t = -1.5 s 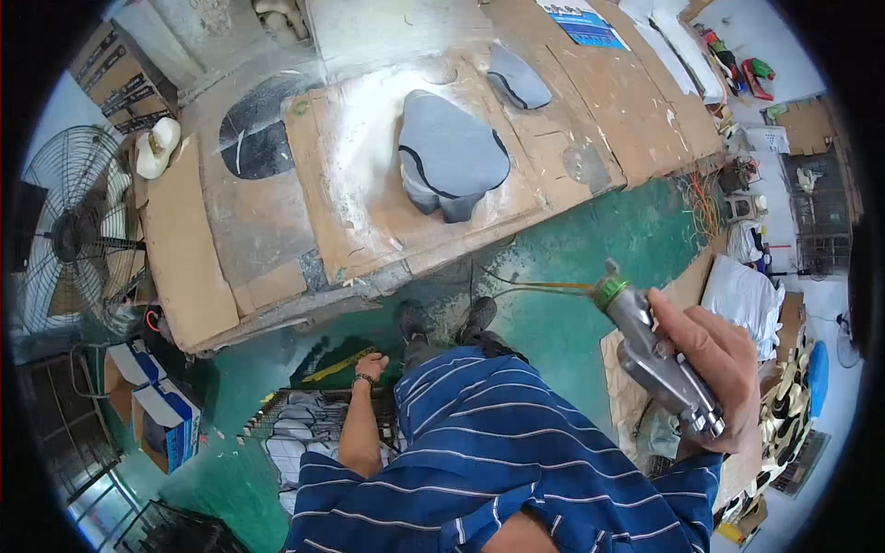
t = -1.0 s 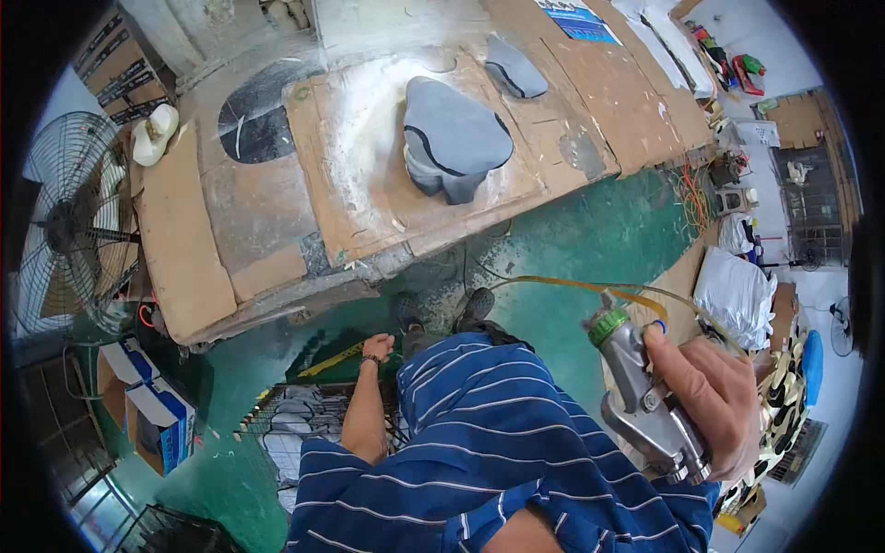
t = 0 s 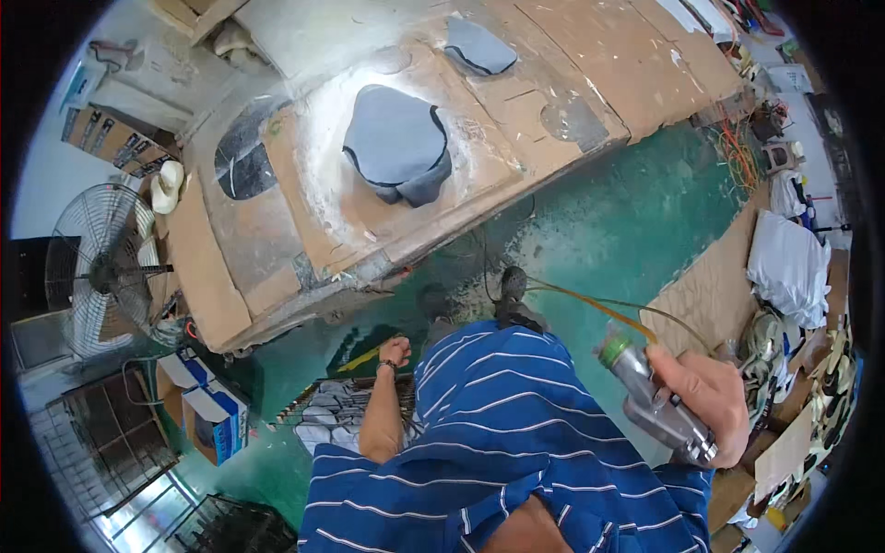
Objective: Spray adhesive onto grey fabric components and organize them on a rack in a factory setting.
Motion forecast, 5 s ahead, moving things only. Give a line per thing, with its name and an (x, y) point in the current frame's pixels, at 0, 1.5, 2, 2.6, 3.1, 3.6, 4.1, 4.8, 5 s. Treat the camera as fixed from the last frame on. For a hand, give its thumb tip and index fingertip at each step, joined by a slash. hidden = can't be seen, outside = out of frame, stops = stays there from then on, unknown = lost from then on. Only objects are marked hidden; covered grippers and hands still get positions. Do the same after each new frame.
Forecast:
metal spray gun with green collar: (653, 397) (676, 243) (693, 246) (720, 250) (732, 245) (709, 199) (688, 197) (711, 203) (723, 208)
grey fabric piece with black trim: (394, 135) (394, 135) (394, 135) (394, 135) (400, 126) (437, 8) outside (534, 62) (534, 62)
left hand: (407, 338)/(408, 338) (410, 339)/(409, 339) (404, 323)/(400, 320) (375, 187)/(362, 170) (376, 150)/(368, 142) outside outside (417, 197)/(385, 147) (407, 193)/(381, 145)
right hand: (651, 411)/(655, 345) (670, 294)/(652, 215) (688, 282)/(678, 198) (711, 271)/(708, 201) (729, 267)/(718, 203) (720, 231)/(704, 167) (694, 224)/(688, 168) (715, 222)/(697, 168) (717, 229)/(706, 175)

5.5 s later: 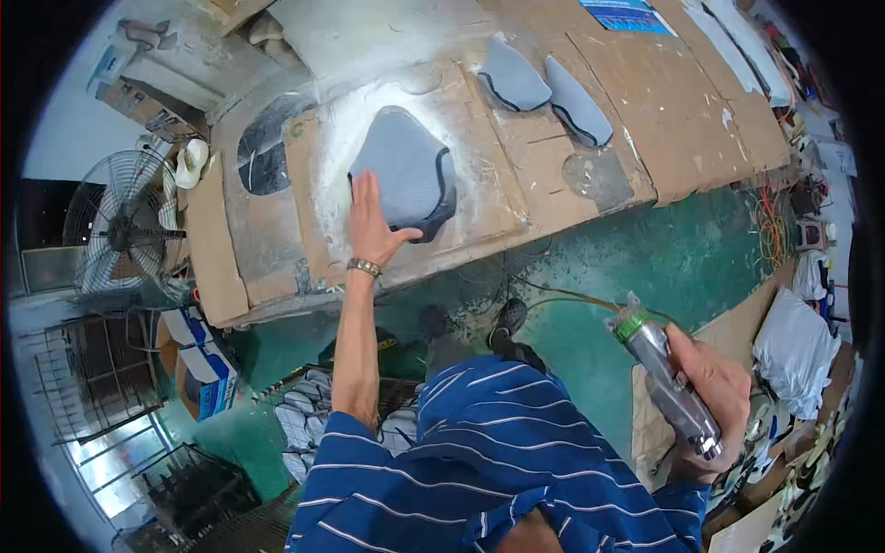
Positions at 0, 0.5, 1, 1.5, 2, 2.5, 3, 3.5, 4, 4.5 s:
metal spray gun with green collar: (665, 377) (430, 449) (296, 494) (324, 536) (416, 534) (507, 517) (605, 446) (594, 432) (605, 402) (623, 412)
left hand: (412, 233)/(370, 177) (390, 327)/(386, 308) (382, 331)/(379, 315) (353, 284)/(348, 271) (386, 186)/(383, 167) (381, 183)/(380, 167) (360, 191)/(359, 169) (375, 339)/(373, 332) (379, 340)/(378, 333) (368, 227)/(357, 210)
right hand: (652, 388)/(666, 324) (420, 472)/(448, 384) (320, 502)/(267, 448) (346, 540)/(310, 505) (432, 540)/(418, 503) (514, 520)/(516, 481) (595, 463)/(620, 407) (593, 432)/(600, 367) (581, 444)/(613, 349) (627, 427)/(630, 364)

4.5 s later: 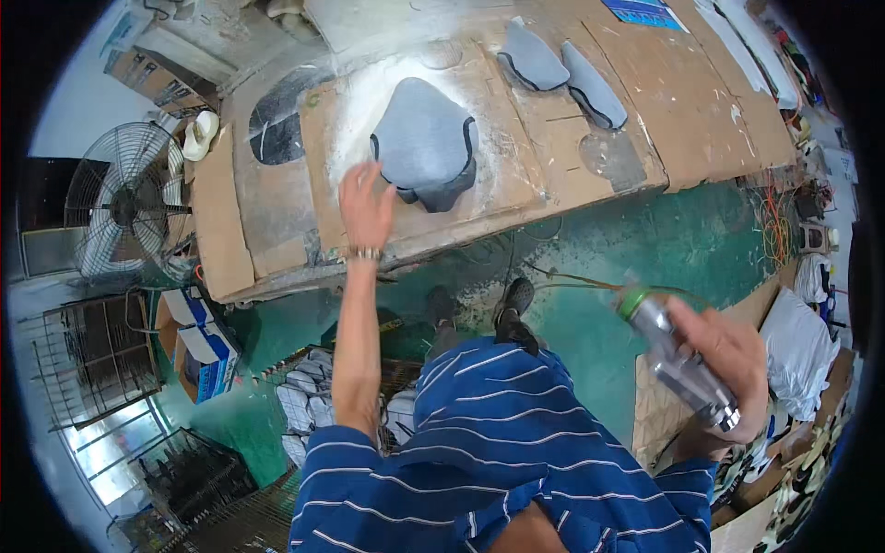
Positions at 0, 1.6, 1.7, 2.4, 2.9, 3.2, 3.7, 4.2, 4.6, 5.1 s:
metal spray gun with green collar: (675, 357) (706, 365) (707, 366) (711, 345) (710, 333) (678, 314) (566, 319) (354, 400) (282, 457) (347, 521)
grey fabric piece with black trim: (422, 134) (660, 37) (665, 39) (626, 95) stops
left hand: (393, 188)/(382, 171) (657, 10)/outside (665, 11)/outside (613, 231)/(609, 222) (406, 325)/(401, 322) (435, 217)/(427, 191) (460, 178)/(445, 147) (440, 280)/(445, 264) (415, 314)/(417, 305) (361, 202)/(358, 194)
right hand: (676, 376)/(683, 302) (700, 390)/(720, 339) (700, 390)/(719, 341) (703, 374)/(719, 319) (699, 349)/(707, 286) (673, 343)/(686, 254) (557, 351)/(571, 241) (355, 425)/(357, 323) (308, 472)/(255, 402) (361, 528)/(334, 490)

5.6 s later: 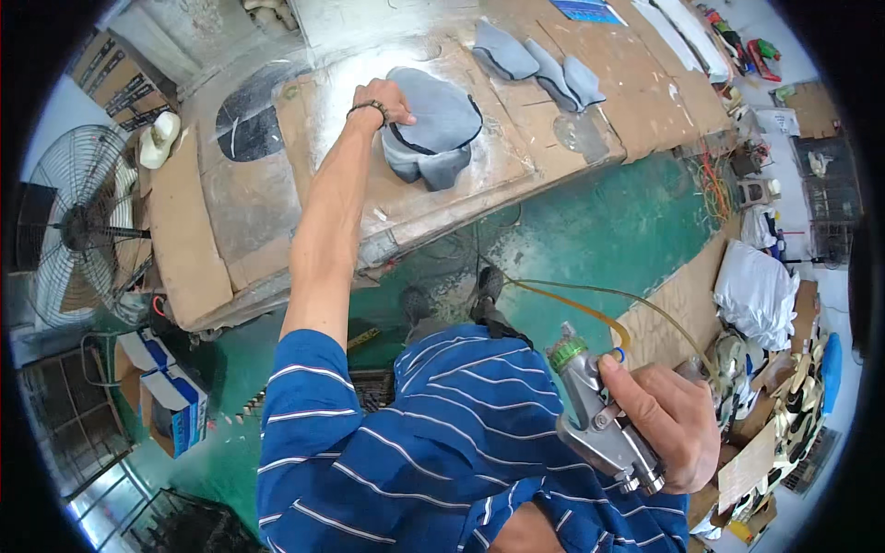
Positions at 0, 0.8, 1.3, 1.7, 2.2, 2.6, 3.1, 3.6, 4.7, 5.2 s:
metal spray gun with green collar: (602, 415) (683, 348) (716, 249) (720, 211) (707, 244) (720, 211) (718, 240) (733, 253) (727, 244) (716, 198)
grey fabric piece with black trim: (433, 112) (428, 112) (428, 112) (428, 112) (428, 112) (428, 112) (428, 112) (441, 105) (560, 118) (560, 118)
left hand: (408, 122)/(403, 110) (387, 124)/(384, 108) (365, 293)/(362, 287) (396, 361)/(402, 361) (381, 316)/(383, 312) (391, 322)/(391, 319) (395, 181)/(381, 163) (411, 129)/(404, 120) (545, 191)/(542, 175) (407, 327)/(405, 330)
right hand: (613, 420)/(612, 353) (681, 365)/(690, 299) (709, 266)/(713, 209) (713, 233)/(713, 172) (707, 259)/(696, 201) (726, 225)/(707, 175) (710, 251)/(707, 195) (737, 262)/(721, 218) (725, 263)/(724, 214) (710, 214)/(707, 158)

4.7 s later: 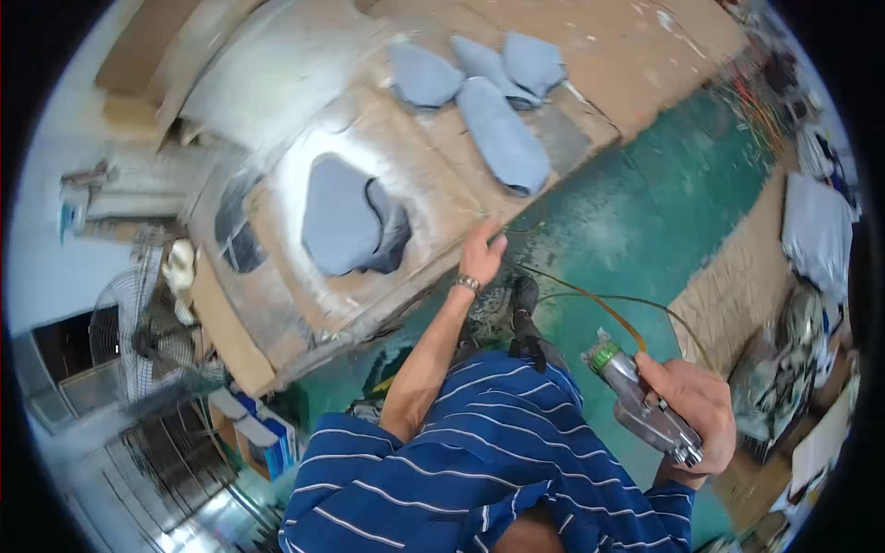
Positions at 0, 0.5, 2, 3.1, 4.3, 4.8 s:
metal spray gun with green collar: (640, 402) (545, 400) (380, 552) (586, 426) (499, 473) (586, 448)
left hand: (501, 240)/(496, 220) (423, 373)/(424, 374) (338, 213)/(333, 200) (297, 251)/(287, 228) (366, 345)/(363, 335) (332, 258)/(320, 246)
right hand: (636, 424)/(646, 351) (552, 405)/(523, 334) outside/(365, 530) (592, 445)/(583, 382) (522, 459)/(471, 420) (580, 469)/(586, 386)

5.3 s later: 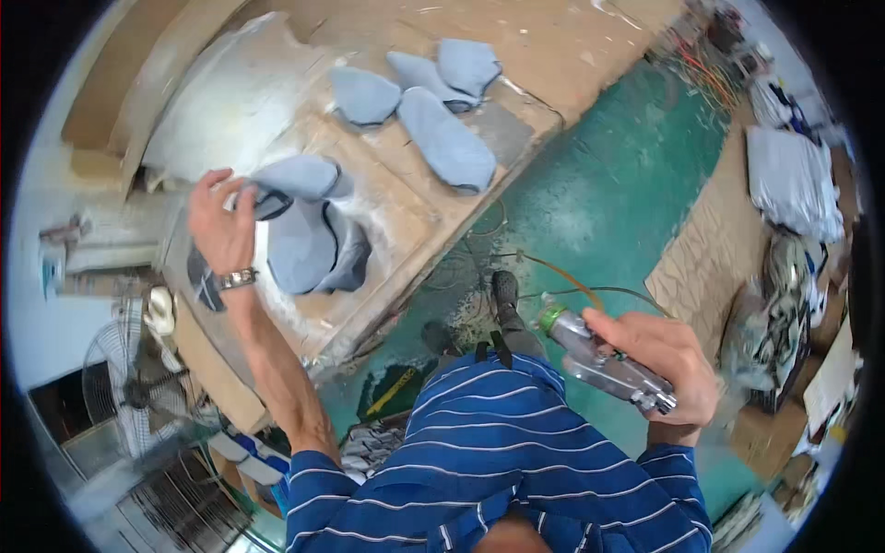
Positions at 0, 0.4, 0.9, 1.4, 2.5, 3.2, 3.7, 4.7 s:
metal spray gun with green collar: (603, 359) (643, 342) (654, 329) (592, 342) (290, 530) outside (463, 491) (425, 466)
grey fabric piece with black trim: (295, 181) (499, 27) (518, 108) (516, 116) stops
grey fabric piece with black trim: (301, 249) (301, 249) (301, 249) (301, 249) (301, 249) (308, 225) (306, 233) (306, 233)
left hand: (253, 191)/(244, 183) (453, 36)/(444, 22) (500, 142)/(494, 116) (414, 357)/(411, 354) (362, 356)/(360, 351) (300, 255)/(289, 243) (294, 267)/(282, 258) (267, 320)/(264, 307)
right hand: (610, 383)/(596, 307) (647, 375)/(649, 303) (658, 360)/(659, 291) (598, 360)/(573, 289) (311, 534)/(250, 499) outside/(353, 538) (474, 502)/(441, 460) (449, 466)/(379, 417)

